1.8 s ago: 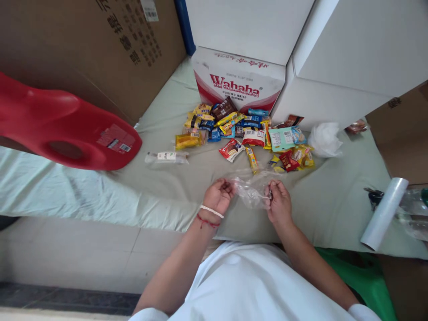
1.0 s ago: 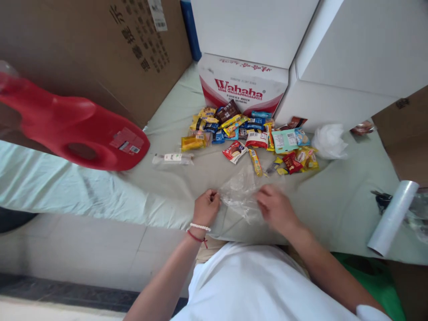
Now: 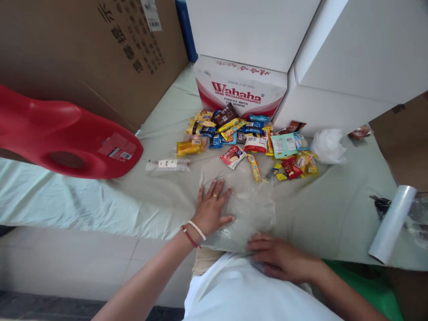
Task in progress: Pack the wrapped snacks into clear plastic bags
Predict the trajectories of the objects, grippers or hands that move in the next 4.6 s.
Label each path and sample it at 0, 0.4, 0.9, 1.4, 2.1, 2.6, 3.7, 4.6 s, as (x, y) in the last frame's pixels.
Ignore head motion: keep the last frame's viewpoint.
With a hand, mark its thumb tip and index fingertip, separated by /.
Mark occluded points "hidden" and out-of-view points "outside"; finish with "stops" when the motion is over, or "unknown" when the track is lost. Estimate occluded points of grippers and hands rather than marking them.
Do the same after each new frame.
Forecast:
bunch of yellow snack bars: (231, 127) (230, 125) (236, 128) (234, 204) (230, 209) stops
yellow snack bar: (253, 168) (253, 168) (253, 168) (253, 168) (265, 165) (229, 201) (226, 198) (233, 195)
left hand: (232, 215)/(231, 190) (228, 236)/(235, 194) (230, 234)/(235, 194) (223, 229)/(215, 189) (219, 238)/(210, 198) (219, 239)/(210, 198) (218, 237)/(206, 198) (200, 204)/(199, 207)
right hand: (261, 266)/(249, 263) (243, 136)/(235, 133) (234, 145)/(238, 135) (237, 214)/(237, 192) (259, 153)/(263, 154) (229, 213)/(227, 197) (234, 233)/(225, 212) (253, 184)/(254, 185)

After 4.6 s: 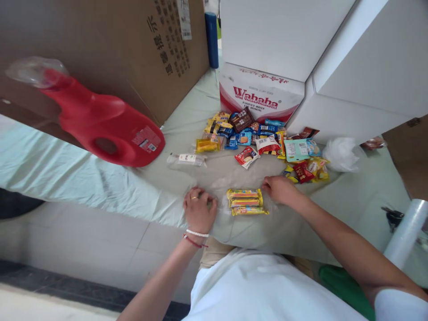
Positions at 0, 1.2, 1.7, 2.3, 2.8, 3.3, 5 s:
clear plastic sheet: (245, 205) (240, 195) (248, 196) (253, 198) (242, 193) (248, 190) (376, 142)
bunch of yellow snack bars: (247, 206) (247, 206) (240, 194) (249, 200) (239, 195) (246, 191) (376, 142)
left hand: (214, 197)/(212, 201) (220, 188)/(212, 177) (226, 193)/(224, 196) (246, 201)/(246, 197) (240, 196)/(232, 190) (245, 196)/(242, 182) unknown
right hand: (264, 183)/(265, 184) (223, 171)/(229, 177) (233, 217)/(225, 205) (268, 199)/(269, 201) (247, 200)/(244, 189) (254, 203)/(246, 198) unknown

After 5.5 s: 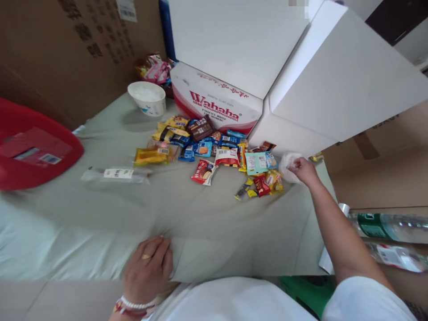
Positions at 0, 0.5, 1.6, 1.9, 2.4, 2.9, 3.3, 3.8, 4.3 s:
clear plastic sheet: (292, 166) (320, 170) (211, 224) (213, 222) (211, 220) (218, 233) (225, 254) (227, 237) (228, 243)
left hand: (168, 245)/(172, 242) (162, 251)/(168, 247) (202, 224)/(202, 232) (186, 219)/(186, 225) (208, 225)/(217, 227) (221, 227)/(226, 227) (228, 235)/(223, 230) (194, 222)/(189, 222) (205, 210)/(207, 216)
right hand: (290, 166)/(293, 165) (318, 176)/(320, 175) (209, 237)/(209, 237) (238, 223)/(238, 220) (219, 263)/(205, 265) (233, 225)/(231, 225) (226, 229)/(226, 232) (248, 224)/(248, 226) (245, 219)/(246, 225)

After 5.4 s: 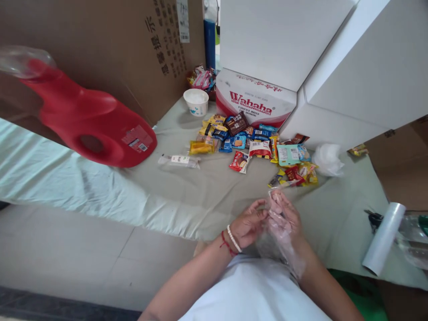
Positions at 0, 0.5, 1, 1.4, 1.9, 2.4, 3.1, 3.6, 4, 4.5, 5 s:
clear plastic sheet: (282, 236) (250, 199) (289, 243) (262, 229) (246, 233) (253, 207) (252, 205) (250, 203) (247, 207) (251, 205) (241, 200)
left hand: (266, 212)/(266, 204) (218, 193)/(209, 191) (269, 260)/(265, 197) (248, 231)/(242, 239) (207, 224)/(193, 239) (223, 197)/(217, 215) (226, 171)/(224, 174) (226, 170)/(222, 174) (226, 163)/(220, 155) (233, 188)/(230, 177) (236, 196)/(229, 175)
right hand: (279, 196)/(277, 202) (281, 186)/(282, 192) (272, 233)/(272, 240) (280, 241)/(275, 233) (273, 224)/(272, 229) (279, 204)/(273, 204) (280, 247)/(267, 241) (249, 207)/(249, 206) (218, 237)/(215, 234) (219, 254)/(212, 243) (233, 122)/(228, 112)

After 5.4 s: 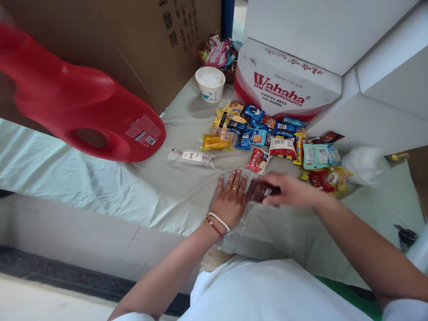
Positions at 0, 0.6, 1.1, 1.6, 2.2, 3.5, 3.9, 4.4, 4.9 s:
clear plastic sheet: (261, 218) (254, 211) (252, 210) (247, 212) (244, 212) (241, 192) (243, 197) (256, 196) (237, 192)
brown wrapped snack: (262, 191) (257, 198) (263, 208) (245, 200) (248, 198) (248, 198) (244, 199) (256, 198) (238, 192)
left hand: (247, 195)/(247, 177) (236, 201)/(233, 181) (230, 202)/(227, 182) (228, 203)/(228, 185) (208, 220)/(223, 211) (217, 186)/(215, 186) (221, 193)/(220, 192) (251, 206)/(256, 197) (233, 193)/(225, 184)
right hand: (262, 198)/(254, 183) (257, 210)/(253, 192) (265, 220)/(260, 201) (246, 212)/(242, 191) (269, 215)/(265, 216) (243, 179)/(241, 179) (247, 213)/(234, 205) (278, 197)/(277, 195) (249, 191)/(244, 191)

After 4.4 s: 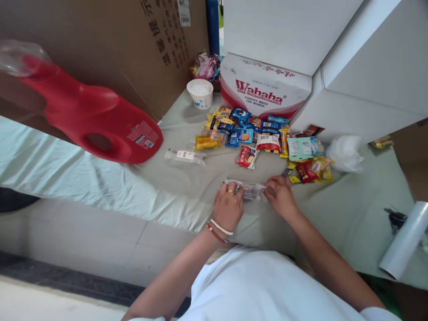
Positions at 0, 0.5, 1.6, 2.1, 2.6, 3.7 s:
clear plastic sheet: (249, 190) (230, 186) hidden hidden (388, 142) (388, 142)
brown wrapped snack: (247, 190) (230, 186) hidden hidden (388, 142) (388, 142)
white paper cup: (200, 93) (200, 93) (200, 93) (202, 90) (252, 177) (266, 184)
crumpled plastic wad: (199, 88) (199, 88) (199, 88) (222, 124) (253, 174) (347, 151)
left hand: (240, 195)/(245, 187) (223, 184)/(217, 177) (203, 175)/(201, 173) (212, 103)/(209, 97) (246, 190)/(253, 189) (252, 198)/(269, 198)
right hand: (265, 186)/(265, 185) (238, 182)/(234, 182) unknown

